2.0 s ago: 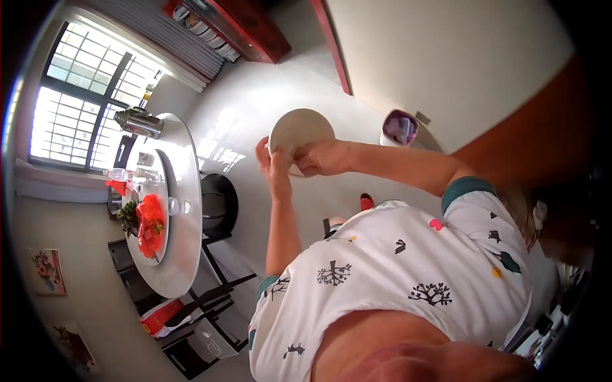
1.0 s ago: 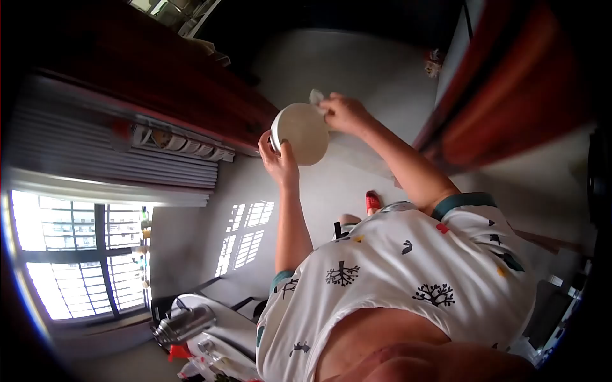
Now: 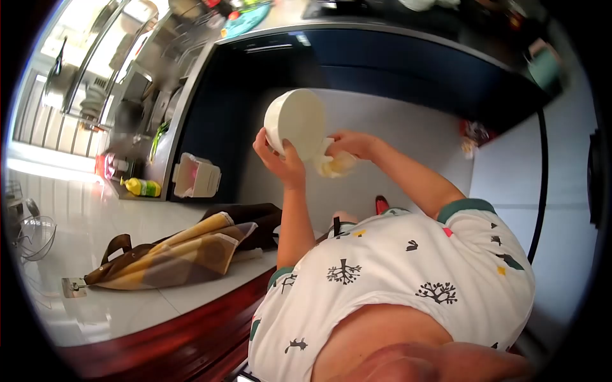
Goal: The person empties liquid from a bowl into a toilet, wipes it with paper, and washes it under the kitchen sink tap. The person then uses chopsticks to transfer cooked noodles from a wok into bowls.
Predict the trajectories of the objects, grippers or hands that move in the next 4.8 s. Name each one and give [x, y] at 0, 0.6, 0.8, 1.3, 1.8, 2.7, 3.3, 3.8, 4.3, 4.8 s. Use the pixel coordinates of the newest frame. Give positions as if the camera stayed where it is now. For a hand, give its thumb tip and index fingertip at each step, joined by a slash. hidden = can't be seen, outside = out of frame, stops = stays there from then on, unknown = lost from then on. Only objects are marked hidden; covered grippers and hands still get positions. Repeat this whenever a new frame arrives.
white ceramic bowl: [295, 124] [204, 81] [186, 89] [167, 125] [156, 189] [167, 81] stops
crumpled white paper tissue: [335, 160] [210, 95] [195, 96] [173, 112] [167, 169] hidden hidden hidden hidden hidden
left hand: [283, 140]/[266, 130] [196, 90]/[191, 90] [179, 98]/[176, 99] [161, 134]/[161, 140] [153, 192]/[158, 195] [165, 85]/[165, 88] [167, 89]/[168, 91] stops
right hand: [328, 153]/[321, 153] [212, 94]/[213, 97] [196, 95]/[196, 97] [173, 110]/[174, 115] [169, 166]/[167, 168] [170, 65]/[166, 65] [171, 83]/[167, 85] [169, 87]/[170, 87] [172, 83]/[172, 84] [168, 87]/[170, 89]

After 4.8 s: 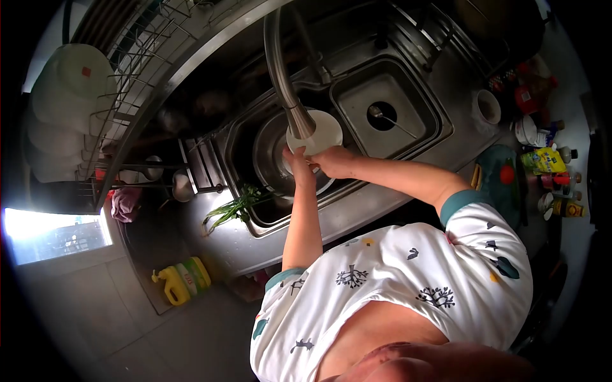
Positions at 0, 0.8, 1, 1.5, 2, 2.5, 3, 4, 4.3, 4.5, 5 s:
white ceramic bowl: [315, 136] [314, 153] [307, 151] [305, 155] [303, 157] [311, 145] [323, 149] [334, 140] [329, 149] [331, 139] [314, 137]
left hand: [301, 147]/[293, 141] [307, 161]/[304, 148] [317, 159]/[315, 150] [308, 150]/[313, 144] [310, 141]/[320, 141] [296, 147]/[291, 137] [288, 150]/[296, 138] [312, 146]/[310, 138] [323, 140]/[330, 132] [321, 139]/[330, 134] [310, 149]/[318, 140]
right hand: [317, 167]/[315, 167] [312, 135]/[304, 122] [305, 153]/[301, 135] [294, 140]/[297, 128] [305, 131]/[297, 128] [319, 129]/[317, 117] [318, 139]/[316, 134] [323, 127]/[321, 110] [289, 145]/[296, 129] [300, 126]/[295, 111] [342, 79]/[343, 77]

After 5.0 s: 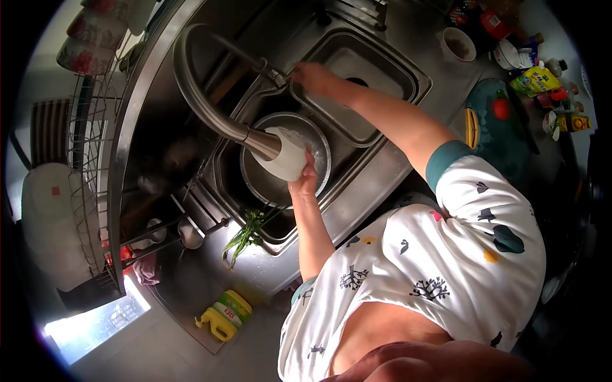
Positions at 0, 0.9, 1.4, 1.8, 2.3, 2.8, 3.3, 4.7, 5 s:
white ceramic bowl: [282, 154] [310, 174] [523, 193] [540, 213] stops
pair of dark chopsticks: hidden hidden hidden hidden hidden hidden outside hidden [573, 276]
left hand: [290, 158]/[295, 145] [318, 164]/[326, 156] [509, 195]/[510, 177] [532, 208]/[534, 200] [527, 152]/[517, 161] [339, 171]/[335, 170] [342, 138]/[339, 139] [547, 283]/[542, 287] [548, 241]/[545, 243]
right hand: [295, 76]/[295, 73] [414, 165]/[412, 156] [517, 256]/[517, 252] [528, 273]/[529, 270] [560, 228]/[558, 219] [442, 26]/[435, 18] outside [547, 320]/[548, 316] [573, 275]/[573, 274]

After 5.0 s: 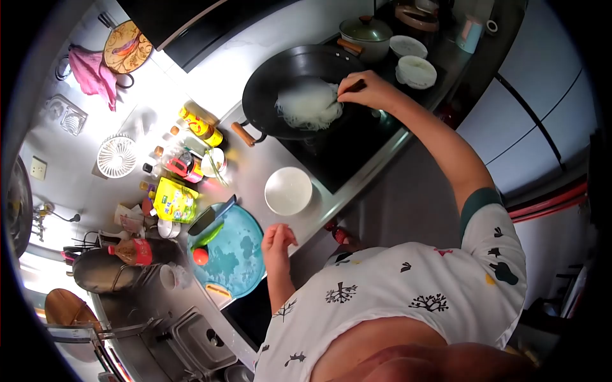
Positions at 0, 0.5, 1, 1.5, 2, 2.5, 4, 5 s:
pair of dark chopsticks: [346, 93] [312, 64] [331, 81] [310, 69] [340, 80] [309, 75] [311, 83] [308, 73]
left hand: [278, 227]/[285, 227] [249, 194]/[254, 194] [287, 204]/[290, 204] [300, 204]/[304, 204] [286, 207]/[290, 208] [288, 210]/[292, 211] [340, 194]/[343, 195] [325, 211]/[327, 212]
right hand: [343, 98]/[344, 95] [310, 67]/[310, 67] [333, 86]/[331, 88] [309, 72]/[309, 73] [343, 83]/[339, 84] [310, 81]/[307, 81] [313, 84]/[309, 85] [308, 75]/[308, 77]

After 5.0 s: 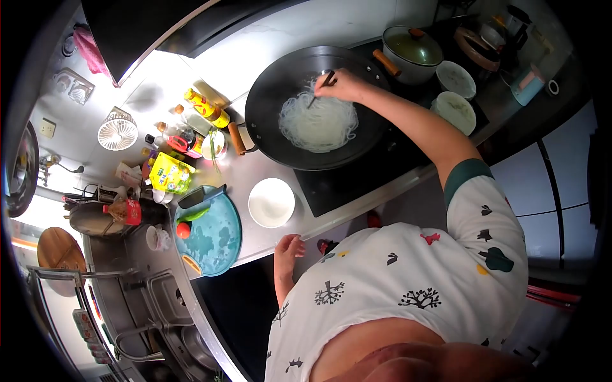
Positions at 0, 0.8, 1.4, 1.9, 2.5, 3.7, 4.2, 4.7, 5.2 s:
white ceramic bowl: [272, 202] [272, 202] [262, 215] [257, 215] [236, 200] [299, 104] [283, 104] [251, 122] [243, 134]
pair of dark chopsticks: [320, 90] [323, 108] [345, 85] [330, 92] [307, 94] [334, 16] [366, 42] [314, 97] [305, 75]
white noodles: [318, 120] [317, 119] [319, 128] [311, 120] [306, 121] [298, 66] [287, 107] [253, 127] [244, 137]
left hand: [296, 238]/[300, 237] [275, 221]/[270, 209] [268, 237]/[259, 218] [259, 236]/[248, 216] [212, 225]/[222, 203] [288, 111]/[289, 115] [274, 121]/[275, 115] [238, 144]/[244, 136] [230, 152]/[237, 148]
right hand: [319, 93]/[320, 94] [321, 112]/[320, 111] [337, 72]/[339, 75] [324, 76]/[326, 84] [320, 77]/[315, 85] outside/[342, 7] [356, 35]/[358, 37] [319, 83]/[318, 90] [321, 54]/[318, 63]

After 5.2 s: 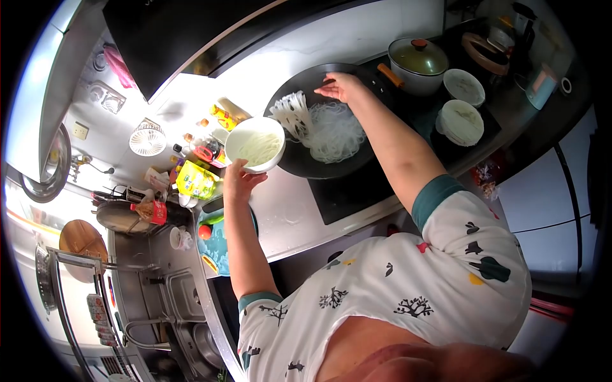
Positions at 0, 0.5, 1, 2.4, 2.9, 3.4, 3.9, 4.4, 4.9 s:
white ceramic bowl: [255, 145] [296, 120] [294, 119] [261, 148] [301, 122] [305, 115] [260, 158] [268, 217] [271, 198]
pair of dark chopsticks: [314, 92] [301, 33] [356, 52] [320, 88] [322, 21] [385, 52] [336, 132] [354, 85] [330, 131]
white noodles: [256, 148] [298, 120] [294, 120] [261, 151] [302, 121] [306, 118] [261, 169] [268, 221] [270, 200]
left hand: [244, 161]/[251, 157] [286, 128]/[291, 130] [286, 133]/[291, 131] [252, 166]/[256, 159] [293, 131]/[294, 132] [296, 133]/[300, 126] [252, 184]/[253, 166] [266, 236]/[263, 225] [270, 215]/[273, 209]
right hand: [327, 72]/[325, 80] [313, 8]/[310, 20] [339, 61]/[344, 63] [332, 70]/[331, 77] [332, 3]/[327, 13] [378, 41]/[378, 47] [332, 134]/[333, 135] [345, 83]/[349, 86] [320, 137]/[325, 134]

